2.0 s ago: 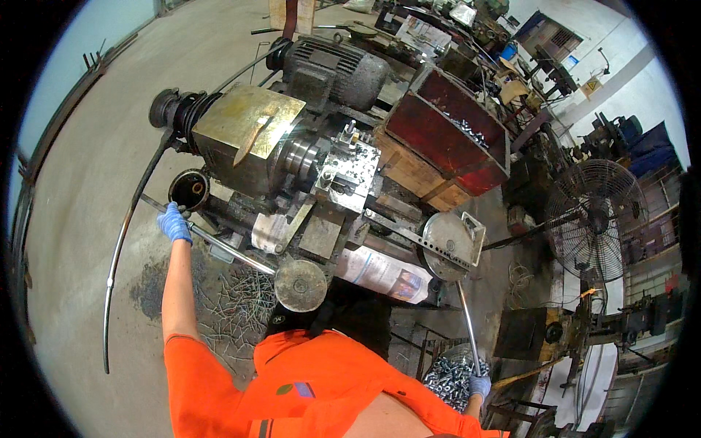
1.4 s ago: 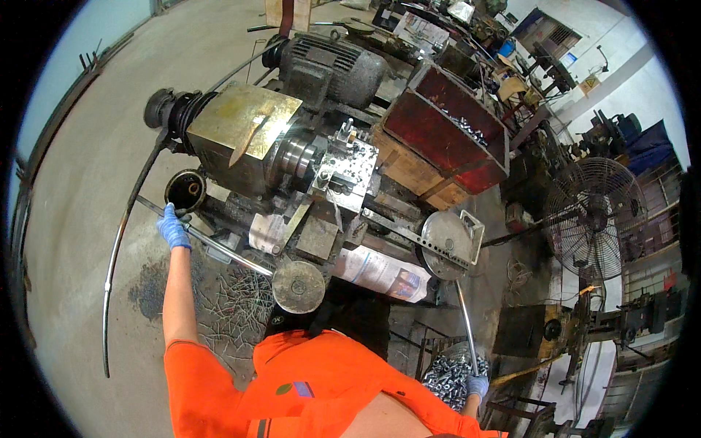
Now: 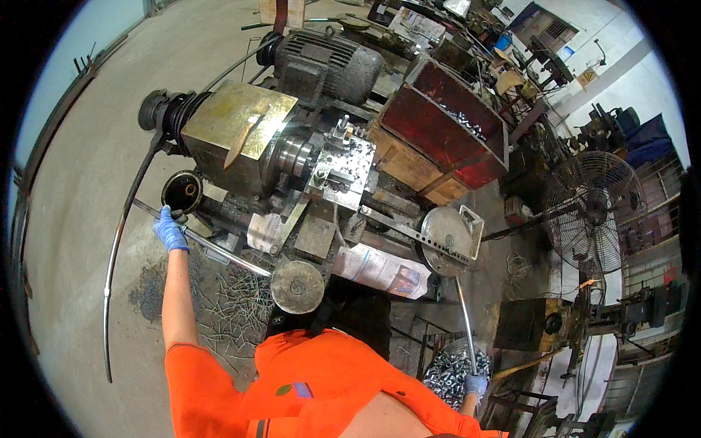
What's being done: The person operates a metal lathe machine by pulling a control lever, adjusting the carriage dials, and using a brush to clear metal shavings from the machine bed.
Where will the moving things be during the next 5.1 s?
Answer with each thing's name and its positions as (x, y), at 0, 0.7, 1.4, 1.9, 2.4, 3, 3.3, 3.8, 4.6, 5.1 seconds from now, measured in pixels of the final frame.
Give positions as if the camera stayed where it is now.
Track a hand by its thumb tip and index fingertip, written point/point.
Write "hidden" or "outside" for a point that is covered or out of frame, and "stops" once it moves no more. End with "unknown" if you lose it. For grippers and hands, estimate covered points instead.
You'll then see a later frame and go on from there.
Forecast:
chrome carriage feed lever: (467, 323) (466, 325) (465, 327) (464, 326) (462, 329) (475, 315) (504, 282) stops
thin metal chip rod: hidden hidden hidden hidden hidden hidden hidden hidden (411, 315) (396, 374)
left hand: (166, 205)/(169, 207) (166, 204)/(171, 207) (165, 205)/(168, 207) (166, 204)/(168, 206) (165, 204)/(169, 206) (161, 207)/(166, 210) (168, 205)/(173, 209) (166, 207)/(172, 209) (161, 205)/(174, 206) (187, 231)/(185, 231)
right hand: (469, 376)/(476, 378) (467, 377)/(475, 381) (466, 376)/(474, 382) (464, 379)/(470, 385) (462, 380)/(468, 385) (475, 319)/(484, 319) (490, 276)/(505, 275) (393, 313)/(400, 305) (400, 343)/(410, 342) (394, 358)/(398, 361)

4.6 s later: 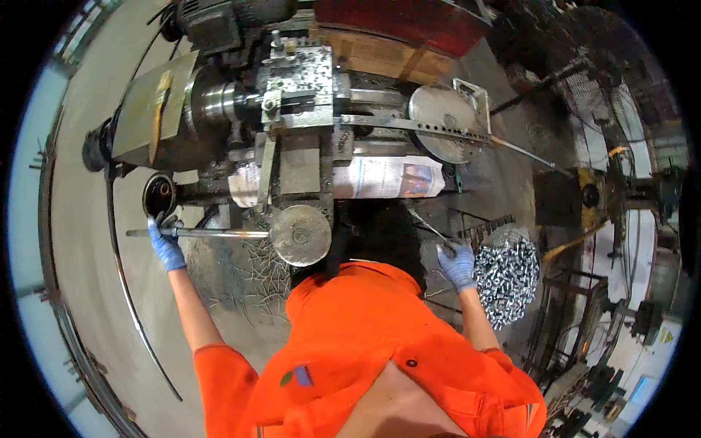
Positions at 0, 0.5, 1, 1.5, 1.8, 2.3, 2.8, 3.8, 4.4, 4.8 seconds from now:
long curved collet lever: (121, 274) (121, 274) (121, 274) (121, 274) (121, 274) (121, 274) (149, 270) (141, 287) stops
wooden-handled brush: (159, 114) (159, 114) (159, 114) (159, 114) (159, 114) (159, 114) (159, 114) (159, 114) (217, 117) (238, 130)
thin metal chip rod: (432, 229) (441, 288) (454, 306) stops
small steel workpiece: (251, 102) (251, 102) (251, 102) (251, 102) (251, 102) (262, 94) (267, 88) outside hidden hidden
left hand: (150, 220)/(163, 211) (191, 221)/(190, 223) (222, 205)/(219, 217) (222, 216)/(213, 216) (204, 237)/(198, 236) (114, 280)/(115, 282) (158, 288)/(174, 301) (150, 165)/(125, 153) (215, 147)/(208, 132) (235, 146)/(231, 134)
right hand: (437, 249)/(447, 245) (437, 262)/(443, 264) (428, 262)/(434, 264) (456, 237)/(460, 236) (497, 162)/(499, 162) (254, 115)/(267, 97) (243, 122)/(268, 104) outside (426, 163)/(429, 155) (440, 164)/(444, 160)

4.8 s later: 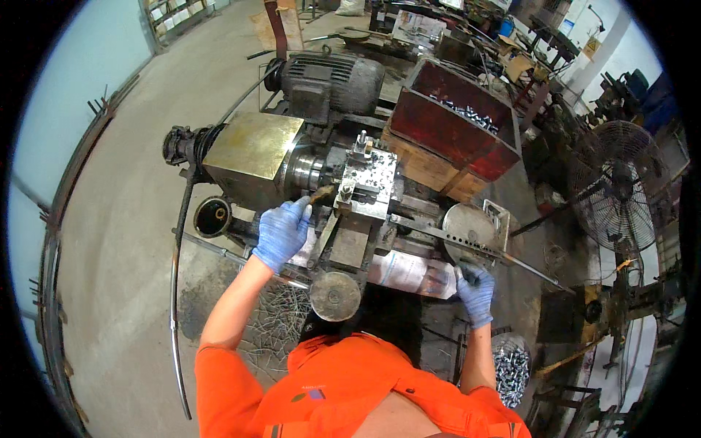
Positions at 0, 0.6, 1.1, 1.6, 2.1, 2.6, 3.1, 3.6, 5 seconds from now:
wooden-handled brush: (314, 198) (264, 144) (257, 156) stops
small steel workpiece: hidden hidden hidden hidden hidden (419, 255) (383, 247) (351, 226) (329, 179)
left hand: (308, 210)/(307, 199) (254, 175)/(251, 157) (255, 240)/(251, 237) (255, 241)/(250, 241) (269, 245)/(263, 245) (370, 231)/(375, 239) (383, 244)/(380, 251) (301, 224)/(304, 212) (171, 289)/(167, 287)
right hand: (457, 270)/(461, 267) (494, 306)/(498, 307) (512, 353)/(513, 360) (500, 347)/(507, 351) (506, 341)/(512, 341) (422, 275)/(423, 263) (378, 278)/(381, 261) (330, 240)/(337, 225) (316, 198)/(329, 188)

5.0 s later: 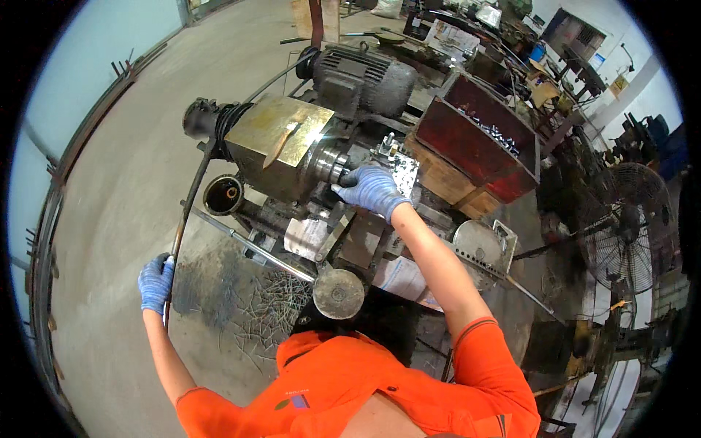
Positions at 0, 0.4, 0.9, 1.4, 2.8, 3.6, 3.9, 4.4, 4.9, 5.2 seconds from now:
long curved collet lever: (177, 241) (174, 256) (158, 248) (146, 220) (153, 238) stops
chrome carriage feed lever: (537, 300) (537, 300) (537, 300) (537, 300) (526, 317) (499, 338) stops
lathe carriage with steel tool block: (399, 175) (399, 175) (399, 175) (399, 175) (378, 181) stops
small steel workpiece: (346, 175) (350, 170) (372, 173) (364, 176) (344, 171) hidden hidden hidden hidden hidden
left hand: (170, 260)/(166, 257) (168, 296)/(163, 295) (149, 273)/(145, 265) (139, 238)/(132, 232) (199, 210)/(205, 218) (212, 209)/(214, 211) stops
right hand: (335, 191)/(349, 184) (334, 188)/(355, 180) (336, 186)/(359, 181) (332, 182)/(350, 178) (518, 315)/(525, 318) (498, 386)/(505, 390) (499, 388)/(504, 392) (495, 389)/(503, 394) stops

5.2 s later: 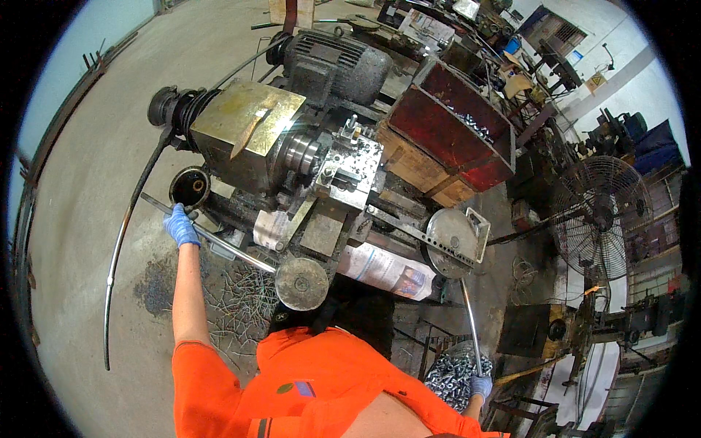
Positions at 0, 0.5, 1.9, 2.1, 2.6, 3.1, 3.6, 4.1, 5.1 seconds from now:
chrome carriage feed lever: (472, 325) (472, 325) (469, 326) (469, 326) (468, 326) (468, 326) (467, 328) (466, 329) (504, 270)
right hand: (473, 375)/(481, 379) (472, 378)/(479, 378) (470, 382)/(477, 384) (470, 382)/(476, 385) (468, 383)/(475, 386) (466, 384)/(473, 386) (465, 385)/(470, 387) (465, 385)/(469, 389) (492, 267)/(509, 264)

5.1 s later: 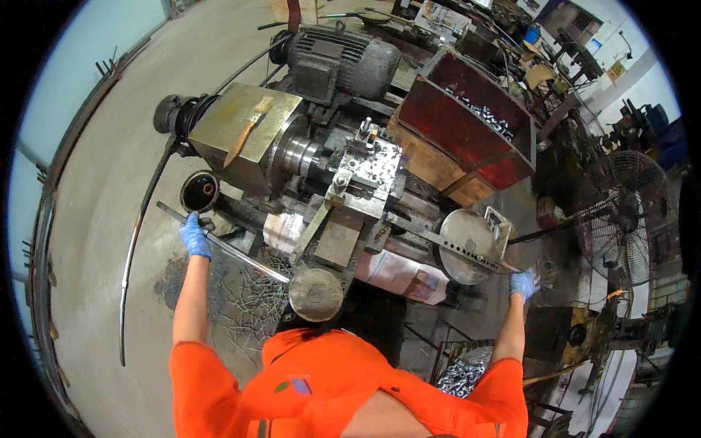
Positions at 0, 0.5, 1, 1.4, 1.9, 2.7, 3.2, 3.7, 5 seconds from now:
long curved collet lever: (135, 238) (135, 238) (135, 238) (135, 238) (137, 247) (161, 237) (160, 241) (146, 264) (146, 264)
wooden-handled brush: (246, 132) (246, 132) (246, 132) (246, 132) (246, 132) (246, 132) (246, 132) (246, 132) (304, 186)
small steel workpiece: (323, 163) (323, 163) (323, 163) (323, 163) (329, 162) (322, 162) (384, 153) hidden hidden
left hand: (193, 210)/(199, 213) (226, 242)/(221, 241) (243, 252)/(237, 251) (228, 249)/(222, 247) (127, 242)/(128, 246) (158, 258)/(159, 274) (165, 251)/(156, 249) (227, 165)/(205, 138) (302, 191)/(299, 185)
right hand: (515, 270)/(533, 267) (476, 311)/(487, 310) (461, 313)/(466, 314) (454, 246)/(461, 240) (305, 182)/(326, 174) (303, 178)/(325, 171) (365, 160)/(385, 157) (436, 176)/(456, 147) (431, 292)/(437, 283)

